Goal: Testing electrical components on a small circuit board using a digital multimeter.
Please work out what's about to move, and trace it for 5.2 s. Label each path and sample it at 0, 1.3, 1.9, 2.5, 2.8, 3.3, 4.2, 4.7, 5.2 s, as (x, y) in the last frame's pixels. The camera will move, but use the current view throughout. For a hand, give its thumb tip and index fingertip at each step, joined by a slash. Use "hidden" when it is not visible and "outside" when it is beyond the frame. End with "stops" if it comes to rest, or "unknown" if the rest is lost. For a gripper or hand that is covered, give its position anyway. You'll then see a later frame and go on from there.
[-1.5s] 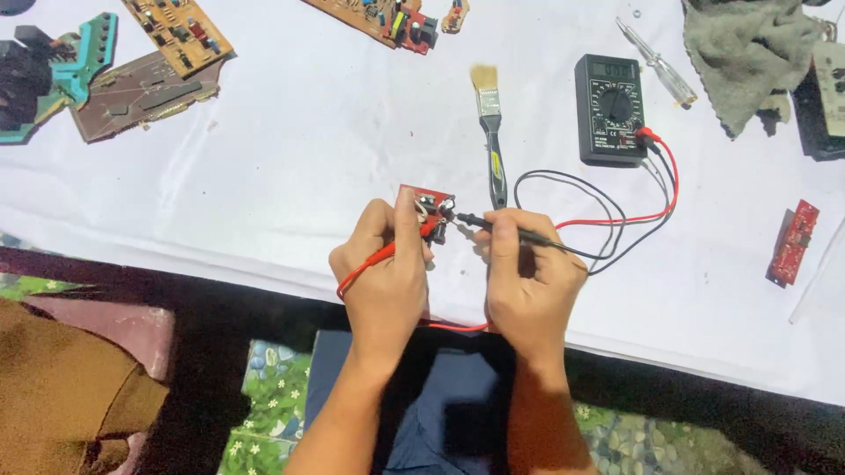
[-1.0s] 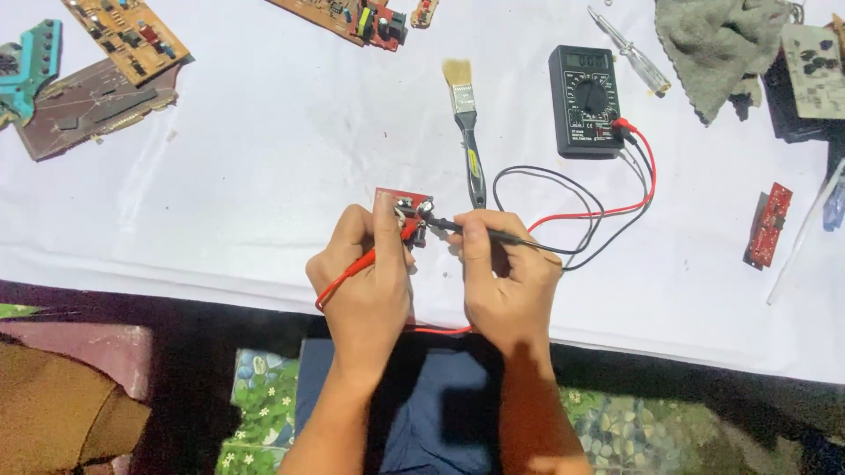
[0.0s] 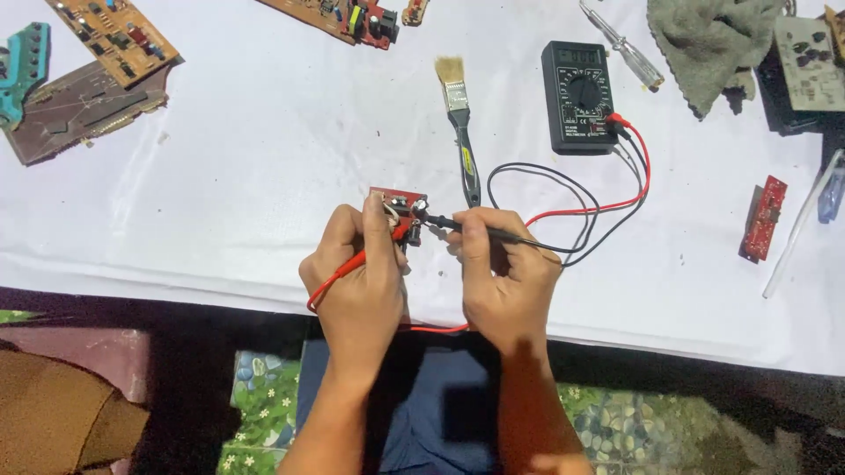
left hand: (375, 198)/(394, 244) (377, 204)/(395, 244) (373, 205)/(378, 257) stops

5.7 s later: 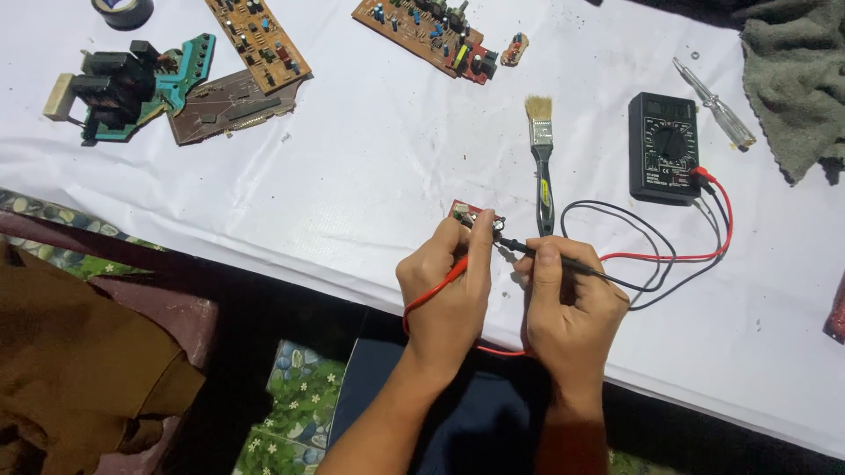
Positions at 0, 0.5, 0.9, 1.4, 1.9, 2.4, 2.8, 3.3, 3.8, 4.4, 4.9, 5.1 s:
red multimeter probe: (459, 265) (441, 256) (437, 258) (443, 257) (439, 260) (442, 257) (431, 261) (435, 261) (438, 262) (413, 252) stops
black multimeter probe: (544, 256) (546, 256) (538, 257) (537, 256) (536, 257) (534, 254) (543, 252) (538, 250) (539, 251) (528, 252) (510, 240) (507, 242)
left hand: (488, 220)/(472, 265) (459, 203)/(464, 259) (455, 206)/(443, 265) (469, 207)/(454, 262) (459, 207)/(460, 265) (450, 207)/(458, 263) (442, 208)/(453, 263) (447, 207)/(455, 263) (447, 206)/(456, 262) (426, 198)/(434, 249) (426, 198)/(431, 253) (434, 198)/(435, 255)
right hand: (549, 247)/(528, 248) (553, 243)/(530, 247) (546, 248)/(527, 247) (544, 246)/(521, 249) (541, 245)/(520, 247) (537, 244)/(517, 247) (553, 241)/(531, 241) (544, 239)/(524, 237) (543, 240)/(522, 239) (525, 242)/(506, 240) (511, 232)/(490, 237) (505, 235)/(485, 240)

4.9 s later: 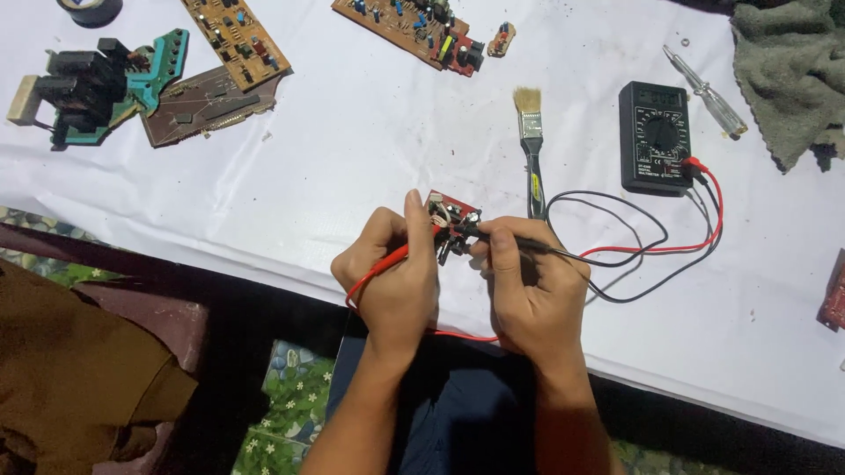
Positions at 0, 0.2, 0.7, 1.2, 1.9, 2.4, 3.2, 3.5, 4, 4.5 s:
red multimeter probe: (397, 255) (402, 255) (397, 257) (395, 267) (397, 264) (395, 267) (395, 269) (393, 271) stops
black multimeter probe: (499, 237) (497, 240) (503, 235) (507, 251) (513, 248) (529, 252) (523, 245) (540, 211) (529, 218) (502, 249)
left hand: (412, 197)/(420, 253) (421, 197)/(423, 255) (411, 195)/(415, 261) (408, 209)/(412, 273) (405, 204)/(411, 270) (404, 207)/(413, 274) (407, 207)/(413, 274) (407, 206)/(410, 277) (406, 208)/(410, 276) (400, 214)/(407, 279)
right hand: (500, 230)/(479, 235) (494, 233)/(474, 238) (505, 225)/(486, 229) (505, 232)/(484, 249) (513, 231)/(491, 247) (527, 234)/(505, 249) (526, 227)/(503, 238) (537, 210)/(521, 196) (507, 233)/(499, 207) (443, 270)/(470, 248)

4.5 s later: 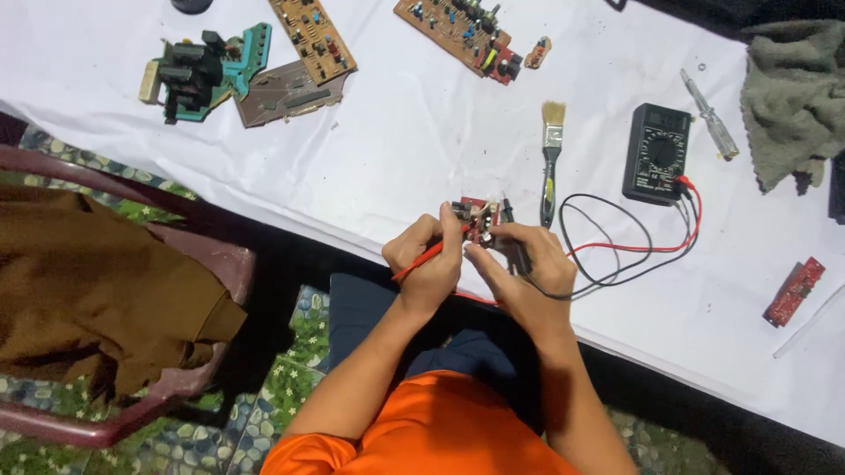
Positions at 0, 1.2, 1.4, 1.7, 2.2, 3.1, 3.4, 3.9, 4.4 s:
red multimeter probe: (433, 251) (443, 251) (445, 250) (452, 250) (450, 267) stops
black multimeter probe: (516, 237) (533, 256) (538, 256) (538, 248) (533, 247) (525, 250) stops
left hand: (444, 206)/(444, 253) (458, 210)/(455, 254) (462, 209)/(457, 254) (467, 206)/(465, 252) (459, 226)/(457, 269) stops
right hand: (469, 248)/(492, 234) (536, 233)/(502, 249) (541, 233)/(505, 248) (530, 231)/(510, 238) (528, 231)/(510, 243) (518, 230)/(506, 249) stops

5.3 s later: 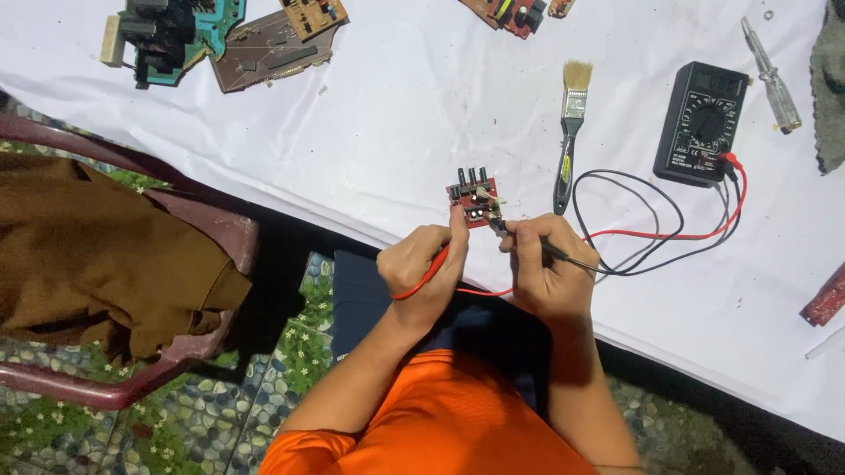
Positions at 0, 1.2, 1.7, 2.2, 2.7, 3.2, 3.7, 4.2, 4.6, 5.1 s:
red multimeter probe: (440, 259) (437, 256) (439, 253) (435, 253) (435, 253) (436, 253) (437, 252) (435, 250) (435, 234) (436, 233)
left hand: (459, 212)/(454, 252) (460, 207)/(451, 253) (459, 206)/(451, 253) (455, 203)/(450, 254) (455, 203)/(449, 252) (457, 202)/(449, 253) (456, 205)/(450, 254) (456, 200)/(451, 248) (458, 182)/(453, 231) (459, 182)/(453, 234)

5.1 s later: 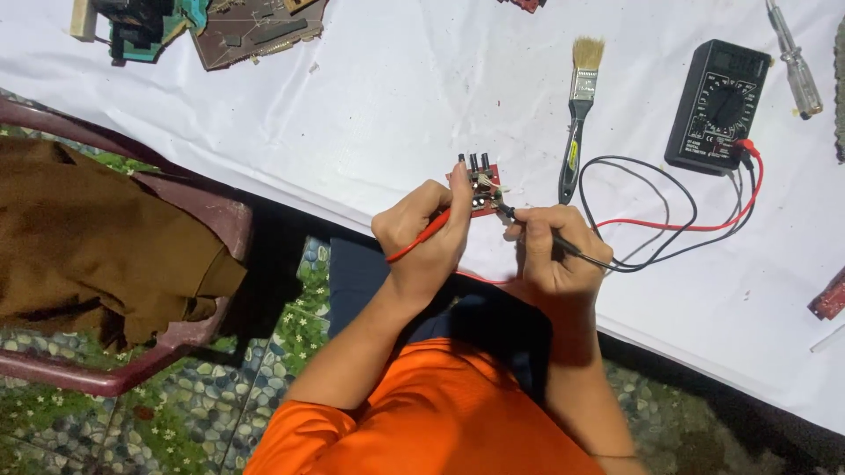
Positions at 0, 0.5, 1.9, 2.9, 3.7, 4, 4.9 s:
red multimeter probe: (437, 223) (438, 221) (457, 242) (451, 232) stops
left hand: (462, 168)/(455, 224) (461, 167)/(454, 223) (487, 188)/(474, 239) (484, 180)/(470, 230) stops

